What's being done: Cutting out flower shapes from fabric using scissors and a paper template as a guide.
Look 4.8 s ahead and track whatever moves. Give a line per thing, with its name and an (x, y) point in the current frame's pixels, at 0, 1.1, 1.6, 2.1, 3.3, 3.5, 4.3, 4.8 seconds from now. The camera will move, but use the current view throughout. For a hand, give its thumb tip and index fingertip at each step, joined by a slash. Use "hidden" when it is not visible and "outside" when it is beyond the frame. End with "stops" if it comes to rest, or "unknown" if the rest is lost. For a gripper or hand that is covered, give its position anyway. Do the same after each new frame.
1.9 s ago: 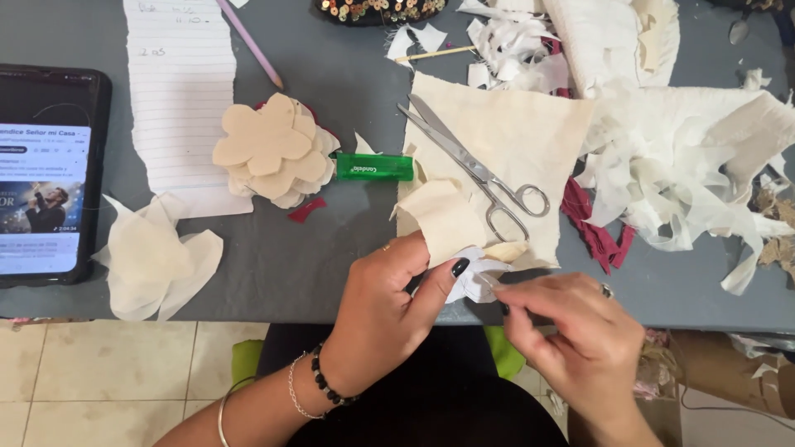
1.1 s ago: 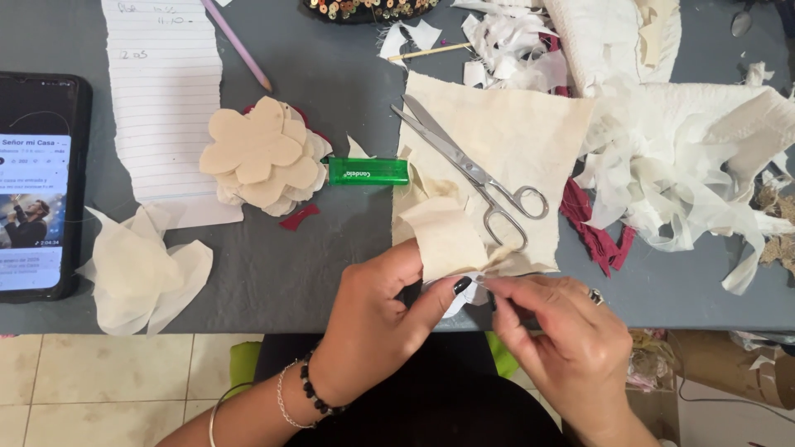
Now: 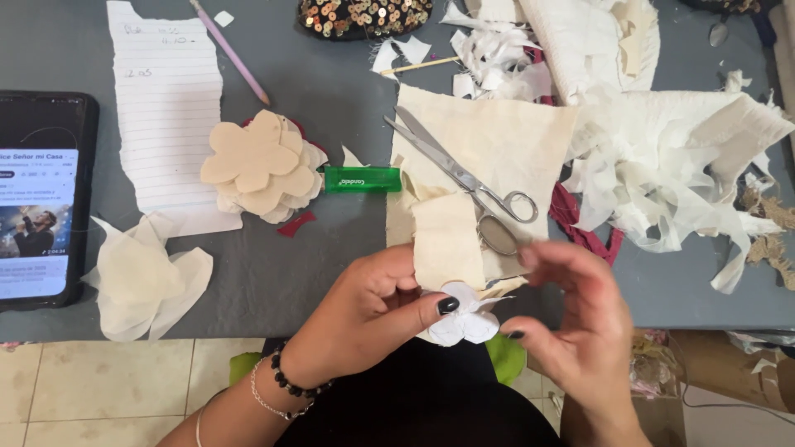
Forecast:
white paper flower template pinned to cream fabric: (456, 292) (472, 280) (469, 277) (470, 283) (499, 276) (463, 282) (409, 244) (406, 242)
silver metal scissors: (467, 181) (467, 181) (467, 181) (467, 181) (467, 181) (467, 181) (486, 197) (608, 194)
right hand: (506, 324)/(534, 254) (505, 292)/(509, 268) (505, 291)/(507, 267) (507, 297)/(509, 274) (522, 270)/(537, 247) (492, 270)/(504, 246) (520, 240)/(505, 186) (603, 259)/(603, 238)

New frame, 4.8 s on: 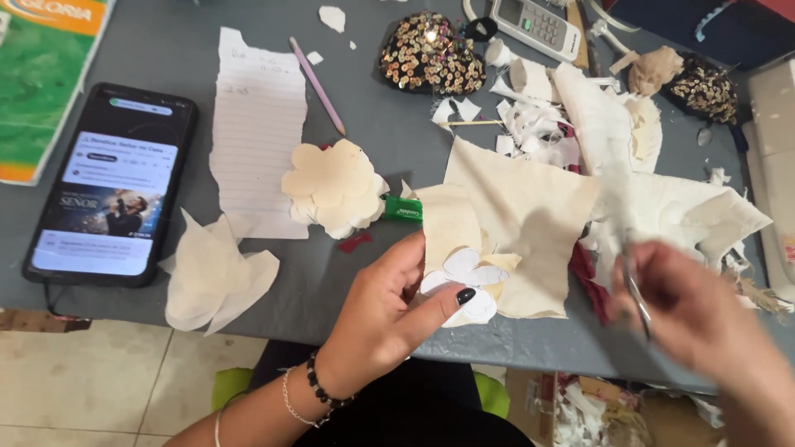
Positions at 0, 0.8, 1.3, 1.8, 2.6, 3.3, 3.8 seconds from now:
white paper flower template pinned to cream fabric: (461, 263) (508, 306) (501, 301) (503, 308) (512, 309) (538, 354) (545, 359)
silver metal scissors: (625, 248) (540, 389) (529, 387) (530, 383) (532, 385) (562, 385) (554, 387)
left hand: (459, 291)/(465, 250) (501, 337)/(510, 269) (486, 333)/(501, 266) (484, 330)/(498, 242) (491, 331)/(509, 246) (548, 372)/(548, 313) (575, 365)/(563, 342)
right hand: (616, 306)/(614, 287) (546, 425)/(532, 424) (531, 428)/(531, 429) (526, 434)/(537, 436) (538, 434)/(542, 445) (543, 439)/outside (551, 442)/(517, 431)

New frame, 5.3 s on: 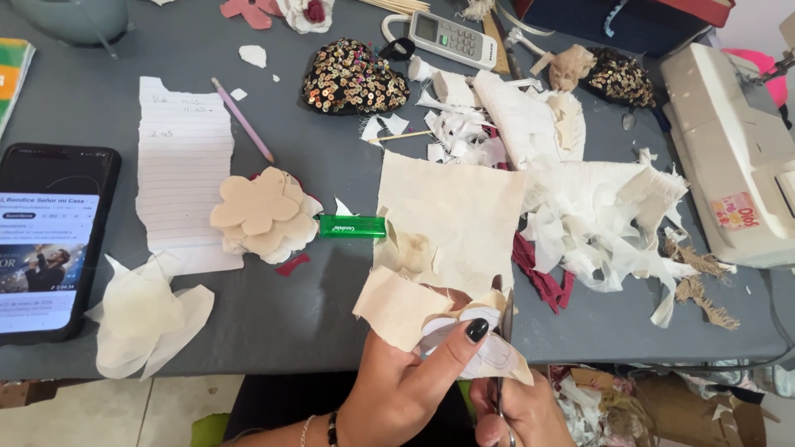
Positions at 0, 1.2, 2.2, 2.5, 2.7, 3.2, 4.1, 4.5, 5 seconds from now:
white paper flower template pinned to cream fabric: (445, 328) (438, 310) (450, 304) (448, 303) (457, 322) (439, 325) (445, 315) stops
silver metal scissors: (502, 358) (509, 358) (506, 356) (538, 347) (564, 322) (551, 323) (487, 383) (484, 374) (481, 371)
left hand: (474, 326)/(483, 318) (476, 319)/(459, 330) (474, 321)/(392, 301) (469, 322)/(403, 305) (474, 348)/(427, 313) (437, 336)/(430, 314) (423, 327)/(465, 278) (430, 330)/(465, 278) (437, 335)/(455, 283)
right hand: (490, 406)/(497, 426) (497, 403)/(487, 417) (506, 405)/(509, 416) (534, 414)/(523, 418) (523, 373)/(504, 366) (480, 350)/(480, 360) (479, 434)/(485, 431) (486, 422)/(492, 429) (493, 428)/(497, 427)

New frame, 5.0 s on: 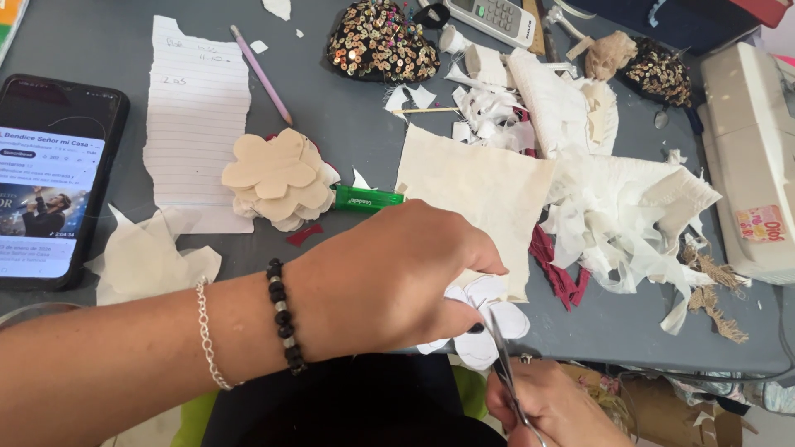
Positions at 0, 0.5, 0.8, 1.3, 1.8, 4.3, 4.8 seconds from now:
white paper flower template pinned to cream fabric: (482, 302) (485, 301) (482, 299) (481, 297) (474, 347) (504, 324) (513, 326)
silver metal scissors: (503, 363) (505, 359) (499, 361) (516, 370) (520, 387) hidden hidden
left hand: (471, 324)/(491, 271) (469, 316)/(494, 273) (466, 317)/(492, 267) (476, 311)/(482, 272) (488, 349)/(458, 339) (493, 347)/(493, 301) (505, 348)/(508, 320)
right hand: (517, 423)/(512, 419) (521, 418)/(513, 417) (516, 414)/(518, 415) (504, 423)/(499, 423) (538, 444)/(502, 434) unknown

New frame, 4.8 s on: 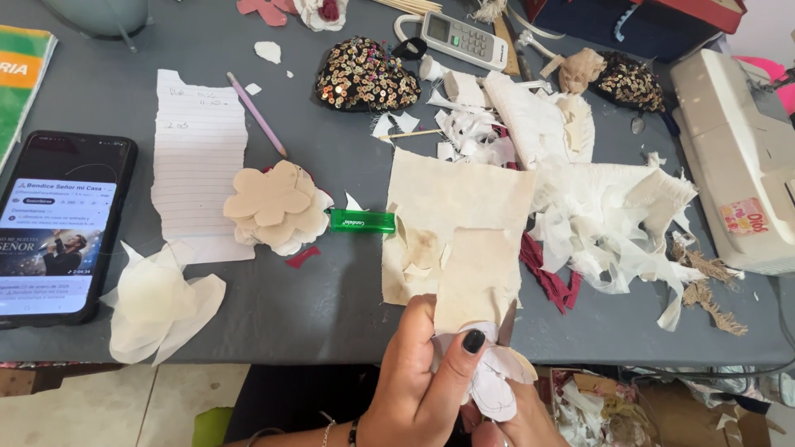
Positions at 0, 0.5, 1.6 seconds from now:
white paper flower template pinned to cream fabric: (482, 317) (484, 326) (444, 314)
left hand: (474, 337)/(479, 313) (468, 341)/(457, 337) (460, 316)/(424, 323)

